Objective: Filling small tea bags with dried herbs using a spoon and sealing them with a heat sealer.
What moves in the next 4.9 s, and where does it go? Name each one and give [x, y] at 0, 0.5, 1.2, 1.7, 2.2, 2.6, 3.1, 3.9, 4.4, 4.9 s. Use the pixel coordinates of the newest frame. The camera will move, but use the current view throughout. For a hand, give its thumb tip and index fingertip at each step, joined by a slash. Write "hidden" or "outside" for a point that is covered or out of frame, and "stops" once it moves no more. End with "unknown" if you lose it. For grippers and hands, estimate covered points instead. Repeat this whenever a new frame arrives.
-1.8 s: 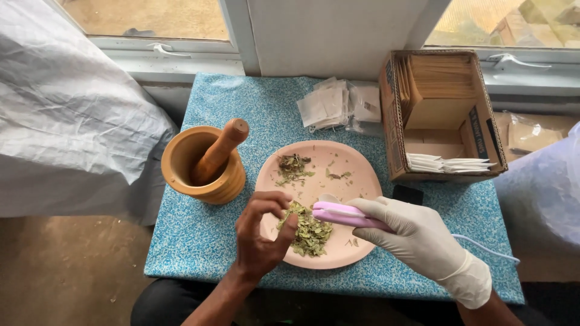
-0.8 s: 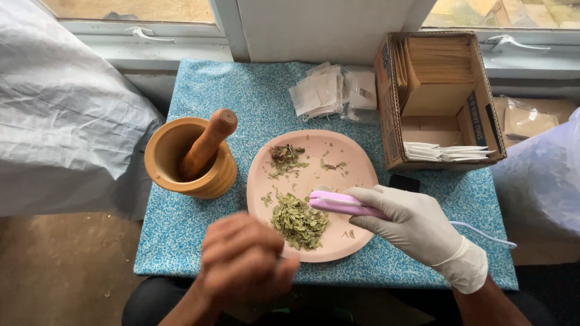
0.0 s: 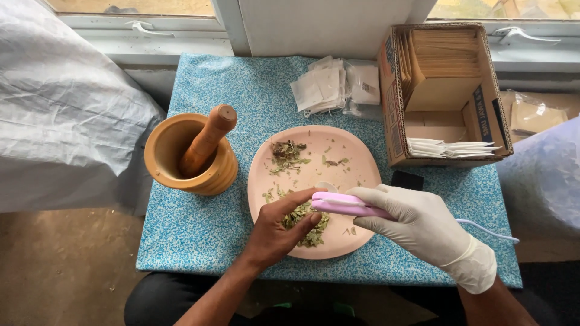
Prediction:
pink heat sealer: [353, 206] [352, 207] [347, 206] [348, 201] [354, 180] [366, 131] [354, 121] [353, 125] [352, 131] [352, 135]
white tea bag: [332, 200] [330, 214] [328, 219] [326, 211] [332, 189] [344, 145] [334, 129] [333, 136] [331, 140] [332, 143]
left hand: [321, 217]/[323, 188] [318, 219]/[321, 197] [317, 218]/[324, 202] [319, 209]/[324, 194] [326, 184]/[334, 176] [341, 135]/[347, 129] [330, 119]/[336, 111] [330, 124]/[331, 119] [327, 132]/[327, 129] [328, 136]/[328, 131]
right hand: [358, 222]/[349, 195] [357, 224]/[349, 196] [353, 223]/[344, 193] [352, 220]/[345, 188] [349, 192]/[347, 164] [362, 151]/[368, 122] [351, 136]/[358, 109] [346, 141]/[351, 118] [350, 147]/[354, 124] [351, 149]/[353, 125]

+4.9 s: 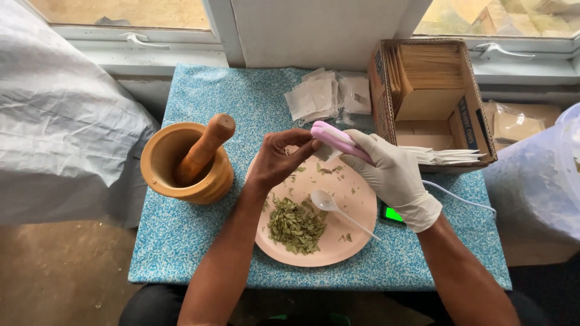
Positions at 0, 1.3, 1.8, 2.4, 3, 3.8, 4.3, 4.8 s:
pink heat sealer: [345, 143] [354, 153] [355, 154] [357, 159] [356, 156] [345, 146] stops
white tea bag: [326, 151] [333, 161] [334, 161] [337, 162] [337, 164] [325, 154] stops
left hand: [323, 144]/[322, 140] [331, 151]/[333, 146] [333, 152]/[335, 145] [333, 155]/[335, 147] [333, 156]/[335, 148] [324, 143]/[324, 138] [324, 145]/[325, 143] [326, 149]/[327, 145]
right hand: [344, 157]/[346, 134] [351, 166]/[356, 141] [352, 170]/[358, 145] [354, 167]/[349, 155] [352, 168]/[353, 151] [342, 157]/[347, 135] [343, 161]/[347, 137] [346, 162]/[349, 138]

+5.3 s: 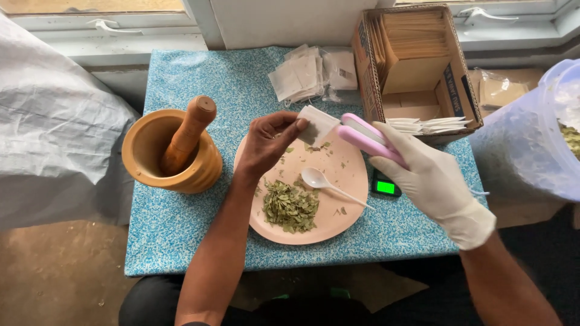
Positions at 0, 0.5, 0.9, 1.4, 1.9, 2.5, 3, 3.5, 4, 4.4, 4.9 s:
pink heat sealer: [374, 145] [447, 176] [436, 185] [436, 187] [445, 190] stops
white tea bag: [315, 126] [306, 118] [306, 117] [310, 119] [316, 125] [343, 118] [402, 108] [393, 125] [392, 128] [396, 127] [401, 125]
left hand: [308, 123]/[310, 120] [296, 119]/[299, 117] [295, 117]/[298, 115] [298, 121]/[303, 118] [309, 127]/[311, 119] [314, 128]/[319, 119] [294, 118]/[302, 114] [295, 119]/[303, 116] [297, 119]/[304, 118] [296, 119]/[303, 118] [288, 114]/[289, 107]
right hand: [373, 161]/[378, 125] [436, 186]/[446, 169] [426, 196]/[448, 175] [438, 186]/[447, 172] [315, 134]/[314, 109] [350, 110]/[343, 108] [403, 98]/[399, 104] [396, 121]/[392, 117] [384, 117]/[384, 118] [373, 114]/[391, 130] [336, 150]/[329, 138]

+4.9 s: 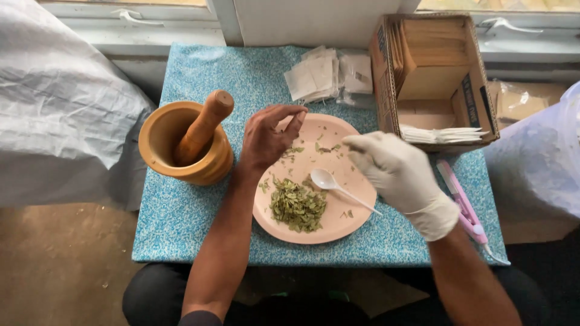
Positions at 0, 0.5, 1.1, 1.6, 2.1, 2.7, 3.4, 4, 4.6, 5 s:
white tea bag: [309, 78] [309, 78] [309, 78] [309, 78] [290, 88] [294, 84] [294, 118] [326, 182] [325, 180] [337, 177]
left hand: [303, 115]/[306, 108] [297, 113]/[300, 109] [294, 103]/[297, 89] [283, 121]/[281, 117] [281, 123]/[270, 130] [277, 123]/[275, 119] [301, 135]/[286, 99] [317, 169]/[320, 168] [316, 170]/[326, 180] [337, 192]/[345, 168]
right hand: [350, 154]/[343, 141] [341, 176]/[340, 172] [341, 172]/[337, 165] [309, 95]/[305, 80] [305, 95]/[289, 73] [309, 84]/[296, 65] [326, 113]/[311, 84] [360, 165]/[354, 147] [340, 185]/[328, 174] [338, 180]/[337, 178]

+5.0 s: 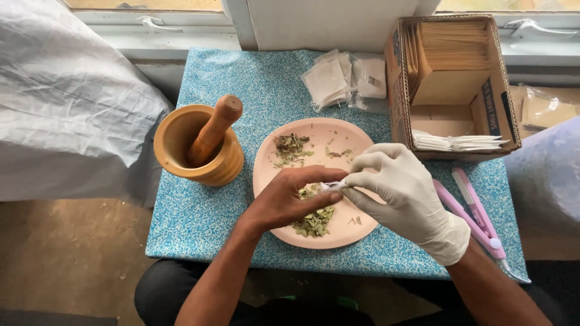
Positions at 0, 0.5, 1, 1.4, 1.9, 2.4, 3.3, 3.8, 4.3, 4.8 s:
white tea bag: [333, 187] [332, 186] [338, 183] [329, 192] [284, 170] [284, 171] [283, 173] [284, 172] [287, 175] [292, 180]
white plastic spoon: hidden hidden hidden hidden [347, 195] [348, 194] [351, 236] [344, 208] [341, 200] [357, 188]
left hand: [341, 199]/[351, 175] [328, 179]/[340, 182] [340, 218]/[324, 141] [341, 208]/[344, 169] [300, 182]/[298, 146] [296, 180]/[296, 145] [294, 183]/[296, 148] [294, 179]/[298, 146] [296, 184]/[300, 148] [301, 190]/[308, 155]
right hand: [343, 186]/[342, 185] [346, 203]/[335, 191] [353, 191]/[343, 184] [350, 193]/[335, 184] [349, 208]/[364, 195] [351, 201]/[363, 195] [359, 234]/[364, 232] [352, 209]/[354, 207] [349, 202]/[346, 197] [370, 188]/[360, 182]

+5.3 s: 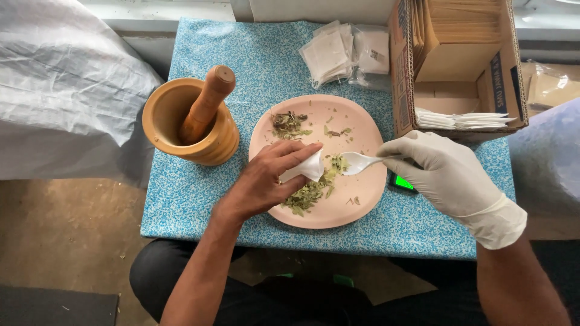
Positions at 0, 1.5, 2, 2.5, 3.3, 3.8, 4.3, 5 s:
white tea bag: [305, 167] [305, 162] [306, 161] [279, 145] [277, 146] [290, 156] [303, 167] [298, 162]
white plastic spoon: [370, 160] [332, 149] [331, 153] [370, 146] [331, 180] [360, 162] [359, 148] [311, 148]
left hand: [308, 179]/[321, 145] [315, 174]/[318, 127] [317, 176]/[318, 127] [291, 154]/[278, 100] [289, 155]/[275, 93] [299, 171]/[298, 112] [310, 183]/[316, 123] [305, 176]/[309, 119]
right hand: [382, 163]/[378, 157] [379, 121]/[376, 158] [373, 133]/[370, 162] [398, 148]/[387, 148] [345, 179]/[330, 175] [378, 164]/[365, 154] [380, 146]/[365, 142] [350, 130]/[351, 155]

